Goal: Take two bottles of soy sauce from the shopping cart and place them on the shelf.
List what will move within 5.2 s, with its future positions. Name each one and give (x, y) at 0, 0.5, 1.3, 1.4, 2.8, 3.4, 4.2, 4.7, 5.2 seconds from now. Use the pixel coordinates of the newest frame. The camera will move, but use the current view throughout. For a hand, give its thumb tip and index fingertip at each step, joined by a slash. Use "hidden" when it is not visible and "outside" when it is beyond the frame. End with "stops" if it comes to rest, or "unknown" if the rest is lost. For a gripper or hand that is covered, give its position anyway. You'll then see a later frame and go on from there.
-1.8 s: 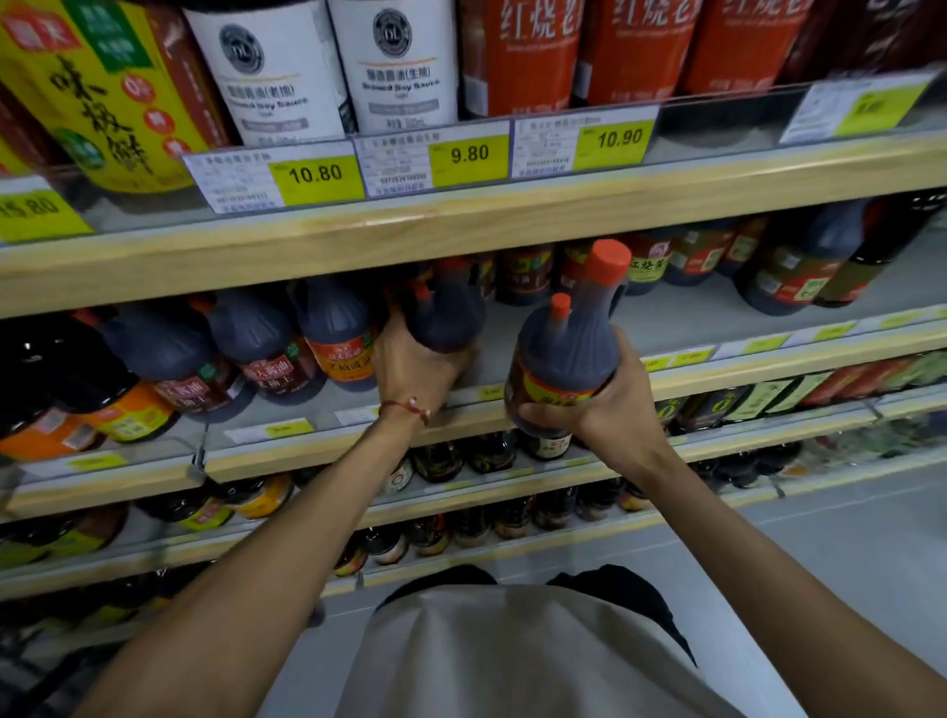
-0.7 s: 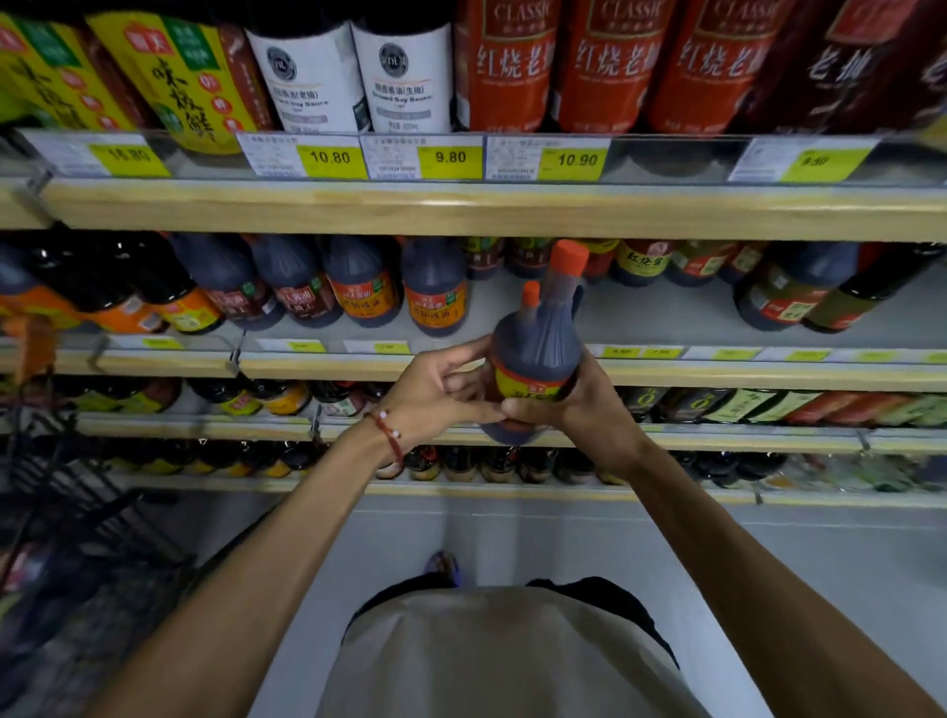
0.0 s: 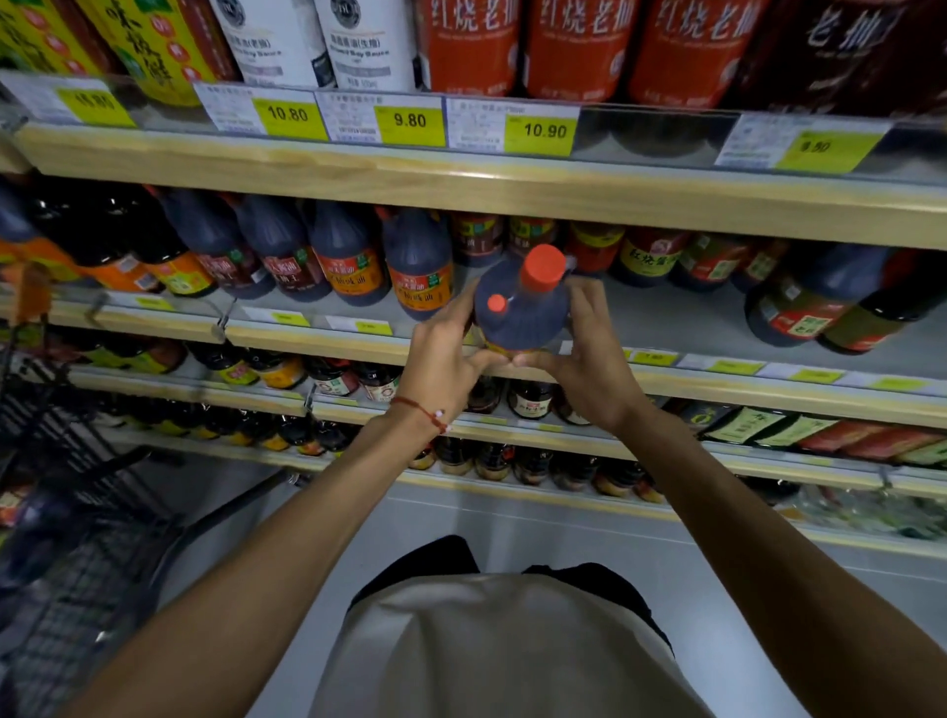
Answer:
red-capped soy sauce bottle with yellow and brown label: (521, 306) (499, 274) (489, 266) (489, 266) (487, 271) (469, 266) (475, 260) (475, 260) hidden
left hand: (514, 356)/(488, 278) (489, 309)/(468, 250) (428, 307)/(398, 282) (426, 301)/(392, 274) (474, 298)/(456, 264) (453, 287)/(442, 273) (438, 365)/(422, 327) (315, 502)/(275, 469) outside
right hand: (512, 351)/(538, 290) (485, 310)/(517, 260) (479, 316)/(485, 295) (451, 316)/(460, 284) (489, 299)/(517, 268) (481, 291)/(510, 259) (471, 373)/(475, 348) (343, 477)/(350, 437) outside/(30, 616)

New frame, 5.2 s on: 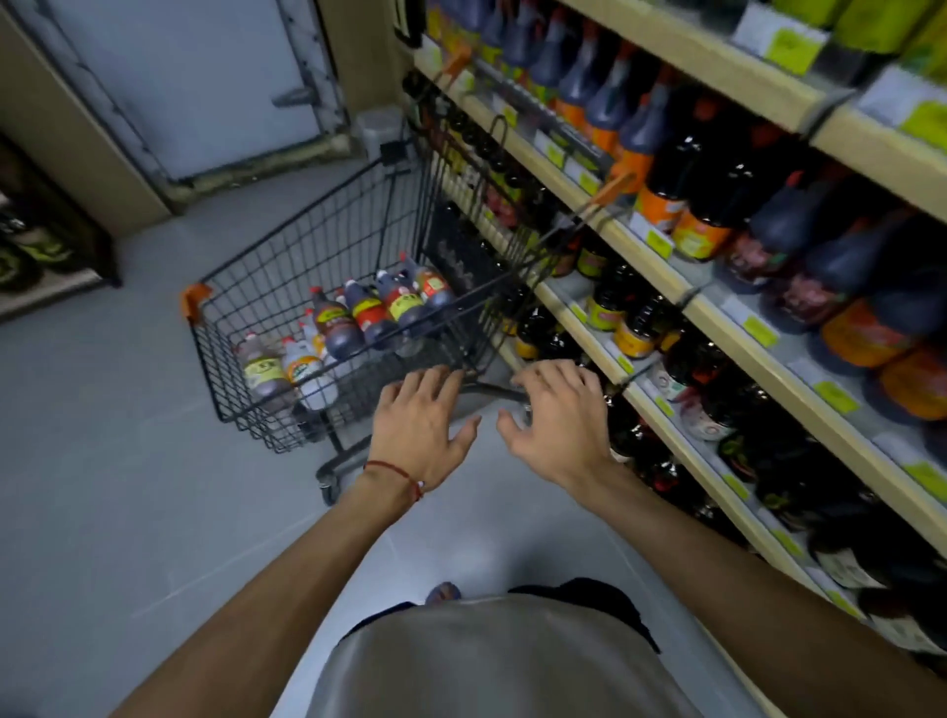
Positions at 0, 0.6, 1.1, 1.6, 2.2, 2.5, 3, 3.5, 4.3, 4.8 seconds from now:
red-capped soy sauce bottle with yellow and brown label: (336, 324) (336, 324) (336, 324) (329, 323) (328, 338) (316, 339) (305, 336) (306, 311) (359, 243) (475, 337)
white-necked soy sauce bottle with yellow and red label: (368, 312) (368, 312) (368, 312) (368, 312) (368, 316) (364, 317) (366, 324) (370, 308) (441, 268) (565, 397)
left hand: (476, 417)/(454, 380) (326, 322)/(310, 307) (324, 290)/(310, 290) (338, 313)/(307, 326) (341, 321)/(308, 336) (329, 326)/(296, 338) (317, 314)/(289, 343) (316, 308)/(297, 312) (371, 260)/(357, 233) (480, 377)/(481, 321)
right hand: (507, 411)/(525, 392) (363, 293)/(377, 290) (358, 262)/(365, 259) (356, 289)/(365, 290) (357, 326)/(379, 309) (346, 332)/(377, 310) (342, 339)/(376, 319) (334, 319)/(363, 315) (383, 280)/(439, 259) (488, 403)/(571, 395)

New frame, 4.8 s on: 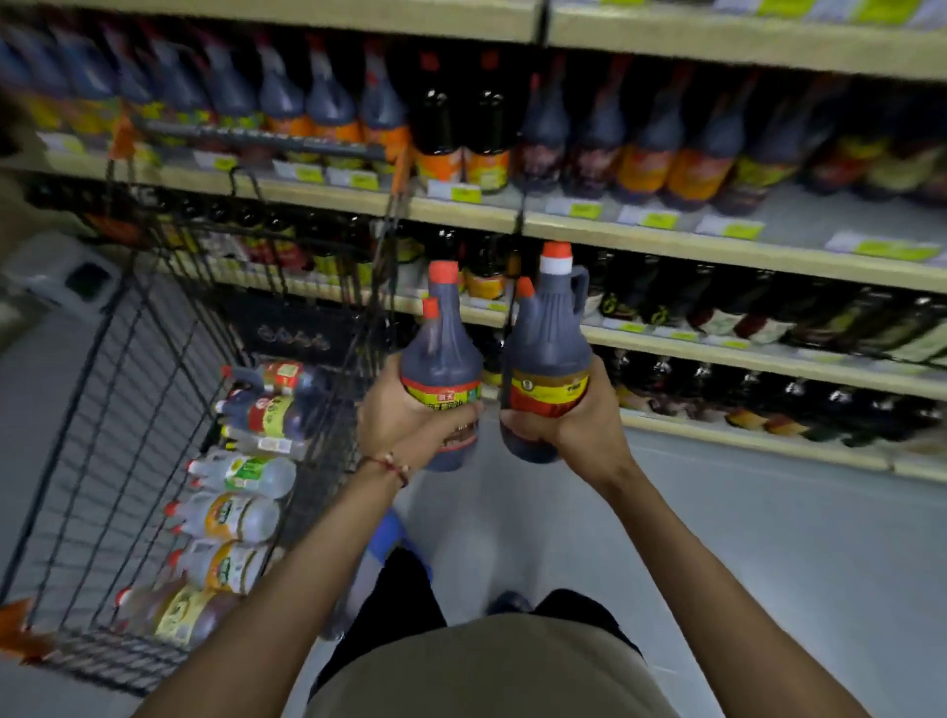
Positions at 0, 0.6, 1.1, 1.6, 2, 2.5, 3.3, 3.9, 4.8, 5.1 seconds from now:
red-capped soy sauce bottle with yellow and brown label: (441, 378) (705, 314) (818, 218) (888, 208) (942, 194) (914, 170) (868, 170) (876, 165) stops
white-necked soy sauce bottle with yellow and red label: (547, 363) (823, 347) (912, 264) outside outside outside outside outside (942, 183) (922, 181)
left hand: (480, 406)/(433, 359) (745, 350)/(679, 293) (834, 261)/(791, 212) (915, 237)/(839, 205) outside/(885, 192) (905, 209)/(883, 147) (877, 199)/(837, 154) (895, 276)/(900, 227) (895, 222)/(887, 179) (903, 214)/(880, 165)
right hand: (506, 422)/(557, 358) (753, 380)/(823, 351) (846, 290)/(902, 270) (943, 257)/outside outside (946, 246)/outside (910, 251)/outside (936, 250)/(938, 226) (935, 216)/outside (914, 201)/(928, 172)

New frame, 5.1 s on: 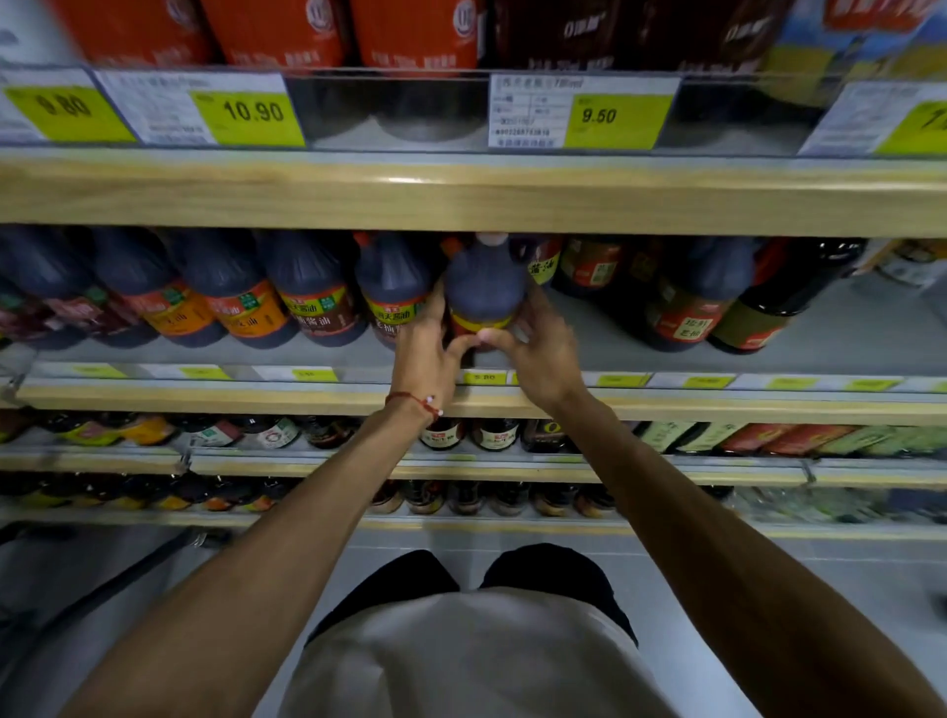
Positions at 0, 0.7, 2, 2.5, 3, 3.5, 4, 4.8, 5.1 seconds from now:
left hand: (484, 332)/(451, 269) (406, 333)/(379, 313) (432, 336)/(423, 312) (457, 321)/(440, 301) (449, 334)/(432, 315) (362, 461)/(332, 428) outside outside outside
right hand: (468, 325)/(507, 273) (452, 343)/(464, 320) (482, 337)/(510, 323) (470, 324)/(504, 295) (482, 339)/(511, 320) (405, 457)/(424, 411) outside/(64, 642) outside outside

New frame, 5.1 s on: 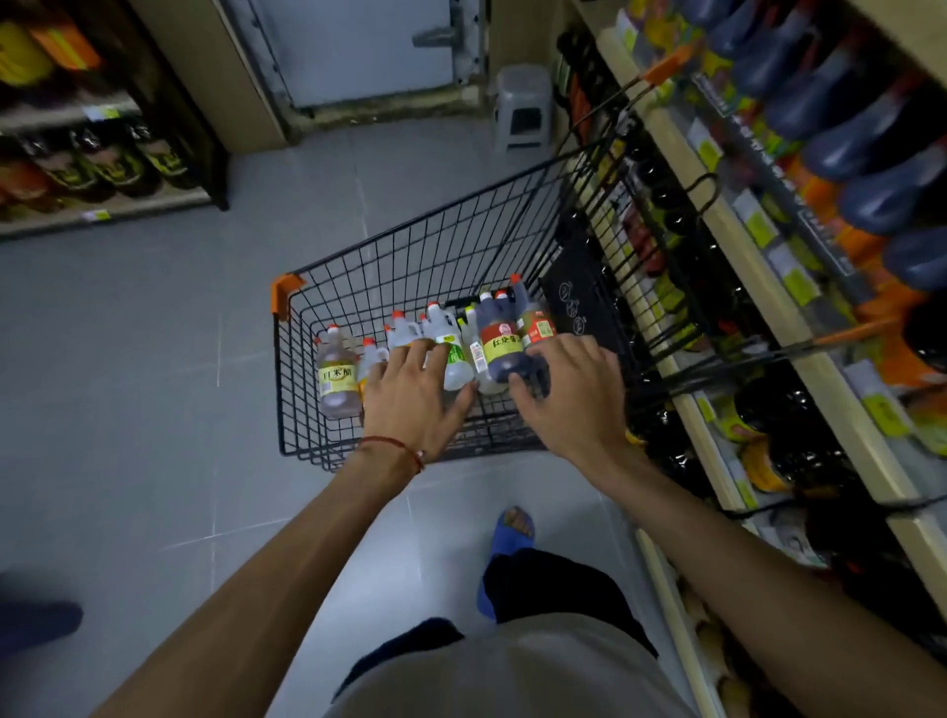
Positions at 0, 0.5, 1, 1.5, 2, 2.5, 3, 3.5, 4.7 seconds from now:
gold-capped soy sauce bottle: (500, 339) (500, 339) (497, 331) (480, 340) (465, 337) (463, 340) (460, 330) (469, 307) outside
red-capped soy sauce bottle with red and gold label: (533, 320) (533, 320) (533, 320) (534, 324) (523, 331) (524, 337) (530, 336) (545, 321) outside
left hand: (471, 379)/(444, 354) (490, 310)/(467, 306) (521, 325)/(470, 328) (502, 330)/(463, 332) (488, 329)/(447, 336) (485, 330)/(448, 342) (483, 323)/(448, 327) (493, 304)/(463, 297) outside
right hand: (520, 376)/(538, 364) (537, 306)/(548, 303) (533, 315)/(544, 314) (522, 329)/(543, 316) (508, 343)/(538, 321) (503, 343)/(535, 329) (513, 345)/(538, 325) (515, 339)/(555, 301) outside

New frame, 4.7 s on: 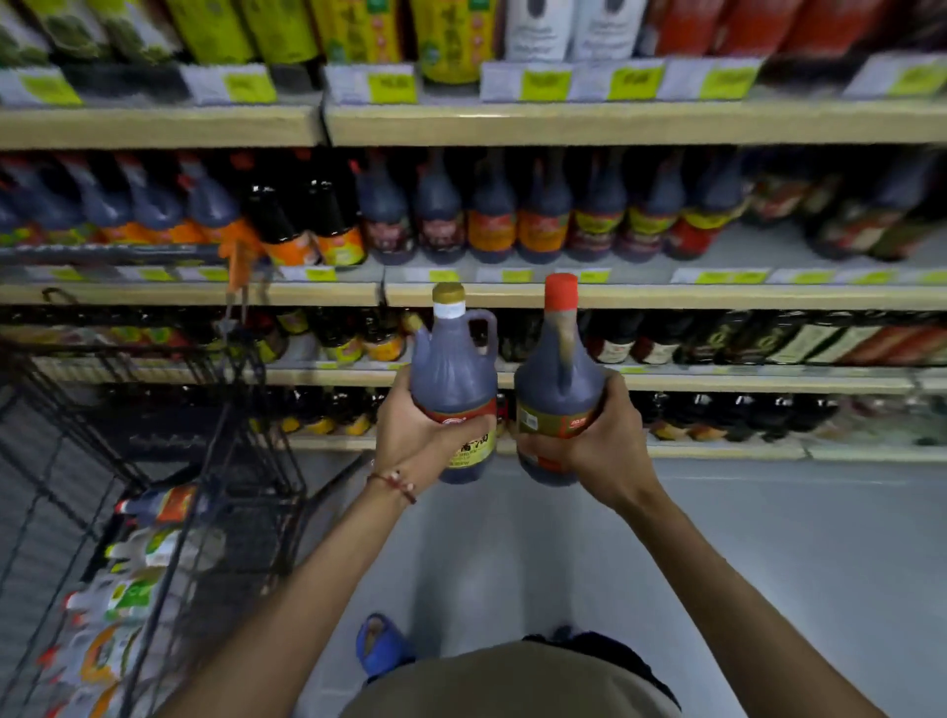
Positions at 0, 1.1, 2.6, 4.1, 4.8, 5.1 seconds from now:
gold-capped soy sauce bottle: (454, 388) (817, 259) (786, 206) stops
red-capped soy sauce bottle with red and gold label: (558, 388) (891, 291) (883, 259) (910, 228) (840, 220) (832, 218)
left hand: (487, 424)/(449, 369) (856, 283)/(785, 254) (812, 228)/(757, 192) (915, 262)/(869, 208) (829, 252)/(804, 208) (820, 240)/(796, 218)
right hand: (527, 443)/(576, 385) (850, 329)/(895, 288) (842, 288)/(890, 241) (914, 260)/(932, 207) (841, 241)/(861, 204) (840, 236)/(859, 208)

